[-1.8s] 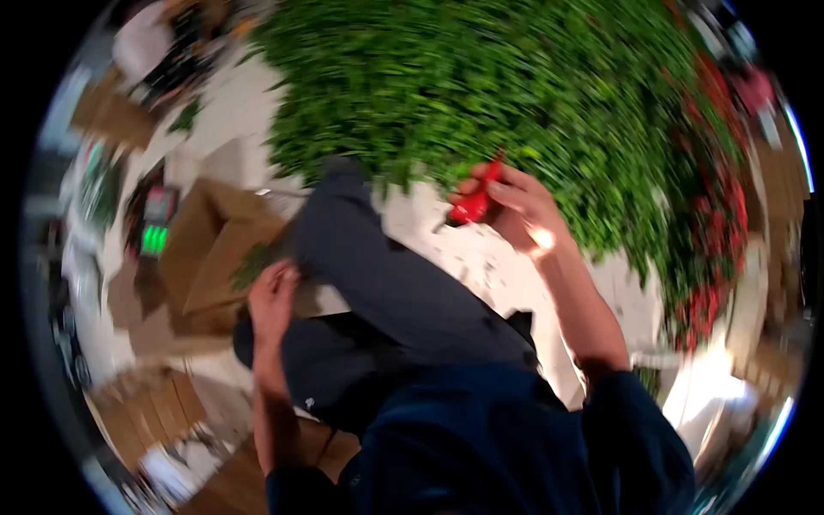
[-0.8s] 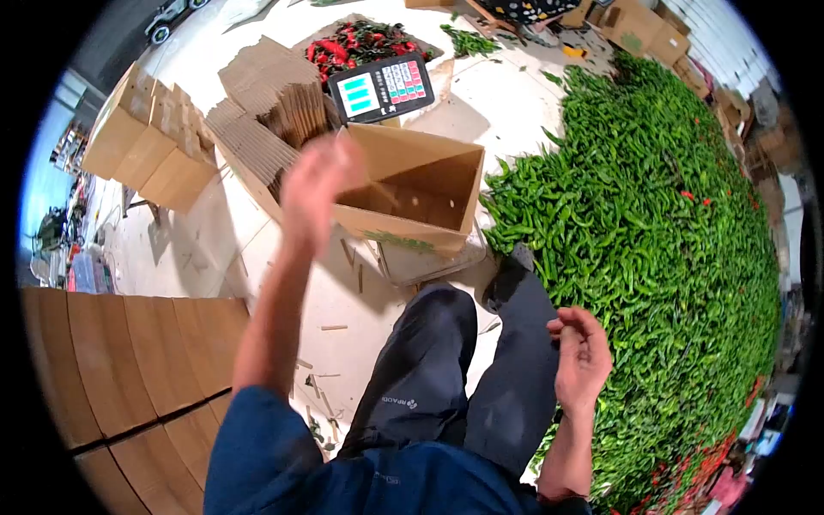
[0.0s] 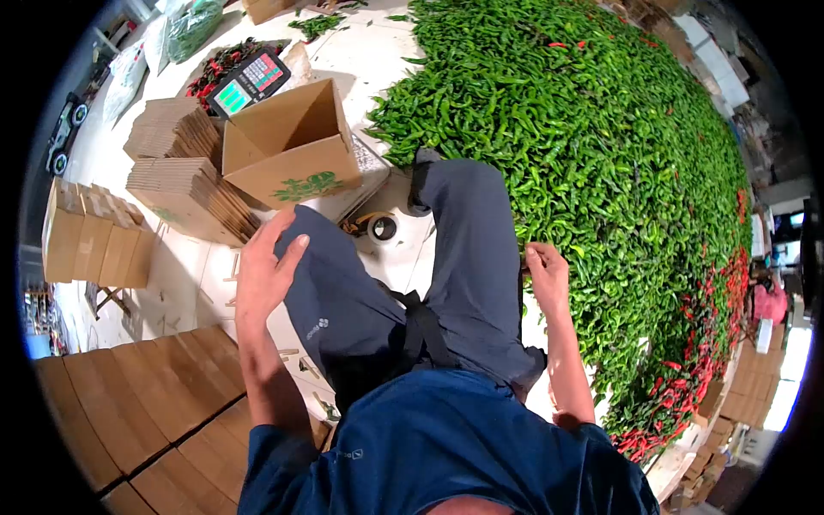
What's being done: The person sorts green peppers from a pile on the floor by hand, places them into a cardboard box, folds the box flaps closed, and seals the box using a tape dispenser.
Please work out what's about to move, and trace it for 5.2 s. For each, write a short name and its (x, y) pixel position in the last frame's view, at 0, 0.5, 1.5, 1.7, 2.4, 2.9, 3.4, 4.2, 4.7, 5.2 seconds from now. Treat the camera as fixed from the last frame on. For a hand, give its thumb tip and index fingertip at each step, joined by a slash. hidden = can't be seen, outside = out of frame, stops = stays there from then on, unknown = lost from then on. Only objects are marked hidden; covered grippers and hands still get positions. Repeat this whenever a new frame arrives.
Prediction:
bunch of green peppers: hidden hidden hidden hidden (491, 162) (466, 188) (440, 176) (416, 93) (296, 94) hidden
left hand: (300, 240)/(289, 208) (398, 223)/(395, 202) (482, 126)/(461, 105) (479, 148)/(472, 129) (485, 171)/(472, 165) (455, 177)/(462, 173) (434, 164)/(448, 166) (403, 114)/(413, 97) (278, 143)/(285, 133) (316, 152)/(316, 146)
right hand: (529, 249)/(525, 247) (493, 247)/(511, 230) (500, 127)/(534, 125) (503, 147)/(526, 142) (502, 176)/(516, 163) (507, 199)/(509, 191) (510, 199)/(512, 187) (425, 104)/(416, 81) (317, 117)/(314, 103) (464, 127)/(479, 137)

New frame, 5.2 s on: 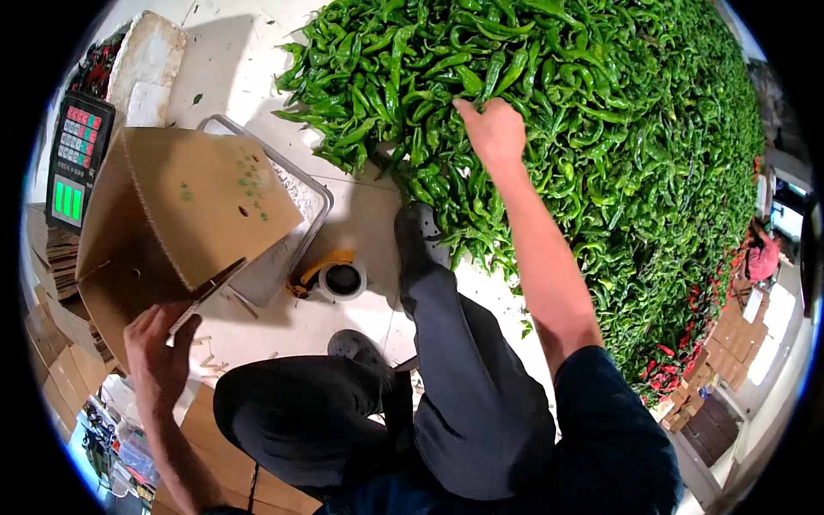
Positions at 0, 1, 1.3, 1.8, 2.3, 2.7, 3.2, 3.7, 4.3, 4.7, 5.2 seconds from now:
small green leaf: hidden hidden hidden hidden hidden (509, 99) (554, 211) hidden hidden hidden hidden
left hand: (188, 323)/(182, 310) (424, 311)/(439, 277) (411, 300)/(418, 269) (409, 292)/(416, 263) (404, 284)/(407, 258) (397, 282)/(398, 253) (401, 282)/(407, 255) (377, 187)/(349, 166) (336, 74)/(299, 85) (380, 103)/(346, 92) (426, 175)/(396, 159)
right hand: (458, 103)/(486, 118) (470, 99)/(461, 99) (484, 166)/(479, 164) (523, 100)/(521, 91) (511, 100)/(514, 103) (514, 102)/(514, 100) (541, 231)/(534, 240) (477, 360)/(479, 357) (368, 68)/(384, 13) (396, 100)/(382, 65) (454, 177)/(447, 150)

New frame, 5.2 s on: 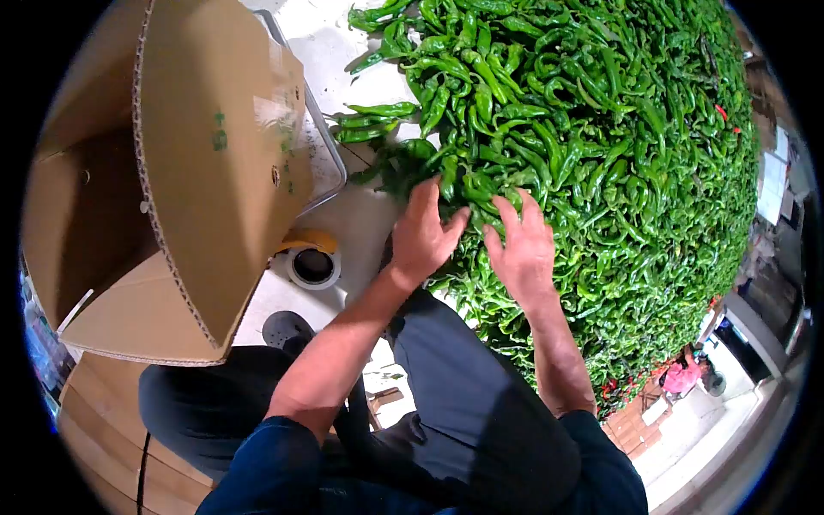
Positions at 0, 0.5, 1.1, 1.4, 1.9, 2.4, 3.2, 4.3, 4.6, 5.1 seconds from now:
bunch of green peppers: hidden hidden (495, 104) (575, 202) (548, 223) (524, 180) (528, 159) (632, 213) hidden (111, 161)
left hand: (466, 210)/(443, 176) (436, 110)/(402, 97) (509, 135)/(491, 89) (571, 257)/(569, 197) (451, 141)/(426, 118) (492, 171)/(464, 118) (524, 186)/(499, 131) (640, 346)/(670, 248) unknown
right hand: (491, 228)/(501, 198) (504, 134)/(551, 91) (487, 153)/(517, 91) (550, 238)/(598, 208) (536, 230)/(582, 207) (521, 214)/(588, 187) (523, 206)/(571, 144) (596, 333)/(683, 256) unknown

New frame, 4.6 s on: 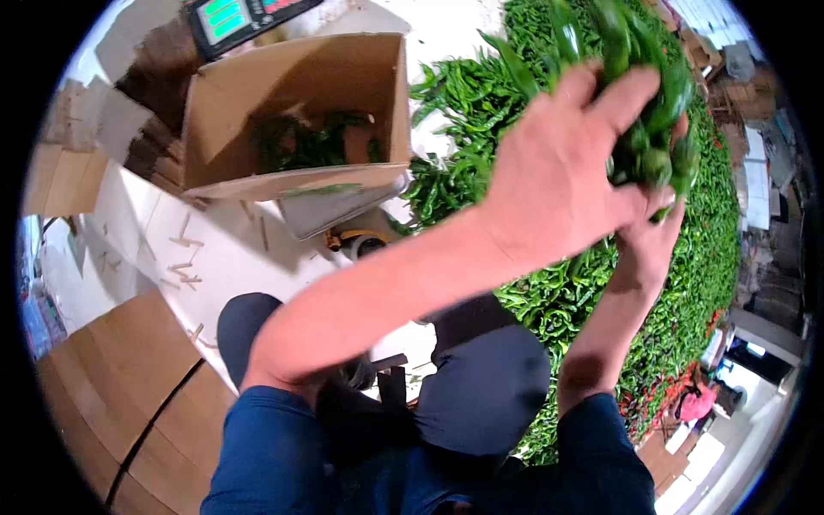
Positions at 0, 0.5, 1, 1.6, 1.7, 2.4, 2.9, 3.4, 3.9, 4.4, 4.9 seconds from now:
bunch of green peppers: (624, 97) (302, 108) (330, 132) (330, 132) (330, 132) (330, 132) (330, 132) (330, 132) (330, 132) hidden hidden
bunch of green peppers: hidden hidden hidden hidden hidden (434, 197) (444, 191) (448, 189) (530, 215) (579, 91) (351, 84)
left hand: (643, 197)/(643, 83) (257, 178)/(274, 122) (411, 223)/(418, 210) (418, 157)/(415, 154) (427, 151)/(422, 148) (429, 201)/(422, 189) (451, 190)/(438, 180) (458, 177)/(457, 176) (514, 212)/(508, 173) (517, 130)/(536, 94) (256, 100)/(266, 65)
right hand: (617, 181)/(669, 115) (346, 165)/(333, 100) (482, 206)/(511, 173) (461, 145)/(462, 139) (469, 151)/(469, 148) (454, 199)/(461, 162) (453, 203)/(451, 165) (452, 197)/(447, 168) (504, 230)/(519, 179) (495, 138)/(547, 73) (332, 71)/(339, 14)

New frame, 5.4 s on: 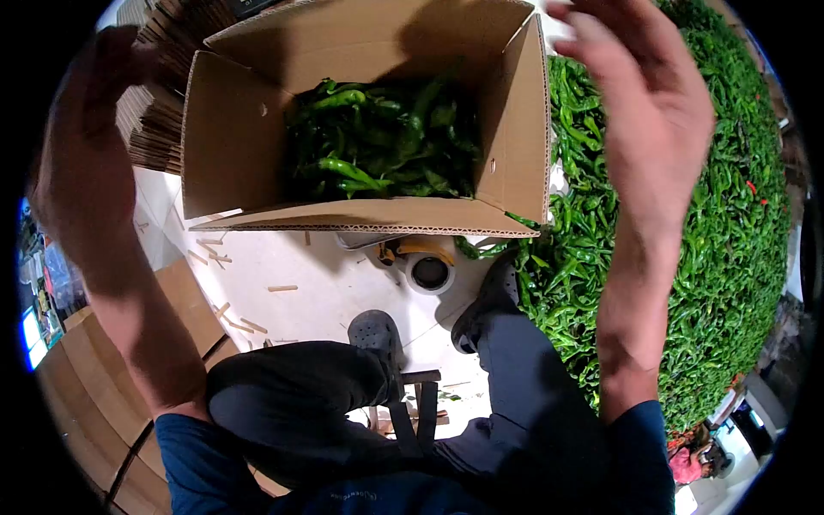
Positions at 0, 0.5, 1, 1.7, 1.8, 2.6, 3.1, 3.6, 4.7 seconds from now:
bunch of green peppers: hidden hidden hidden (546, 267) (543, 268) (538, 269) (537, 276) (541, 278) outside
left hand: (87, 114)/(102, 47) (432, 306)/(457, 273) (466, 249)/(469, 238) (535, 249)/(530, 230) (537, 245)/(528, 226) (572, 267)/(565, 231) (573, 279)/(575, 248) (577, 282)/(585, 257) unknown
right hand: (560, 4)/outside (573, 294)/(614, 279) (557, 308)/(600, 307) (545, 306)/(582, 307) (546, 304)/(584, 303) (527, 303)/(583, 282) (537, 300)/(590, 287) (546, 302)/(598, 285) unknown

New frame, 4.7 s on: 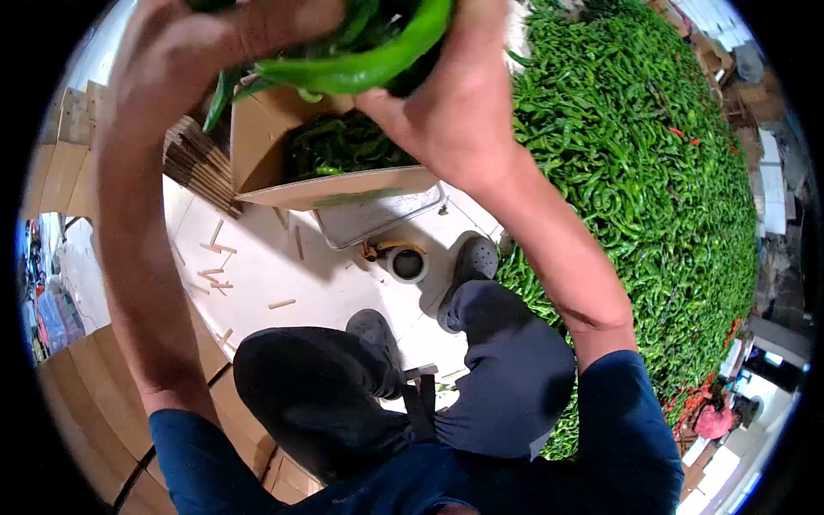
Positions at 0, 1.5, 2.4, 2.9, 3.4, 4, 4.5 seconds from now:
bunch of green peppers: (354, 45) (361, 147) stops
left hand: (304, 43)/outside (376, 302)/(398, 252) (409, 307)/(422, 279) (461, 281)/(465, 265) (499, 227)/(495, 229) (491, 235)/(489, 237) (487, 234)/(484, 238)
right hand: (349, 78)/outside (541, 225)/(548, 220) (453, 241)/(452, 236) (460, 242)/(458, 241) (461, 133)/(462, 132) (455, 137)/(453, 135) (460, 110)/(458, 112)

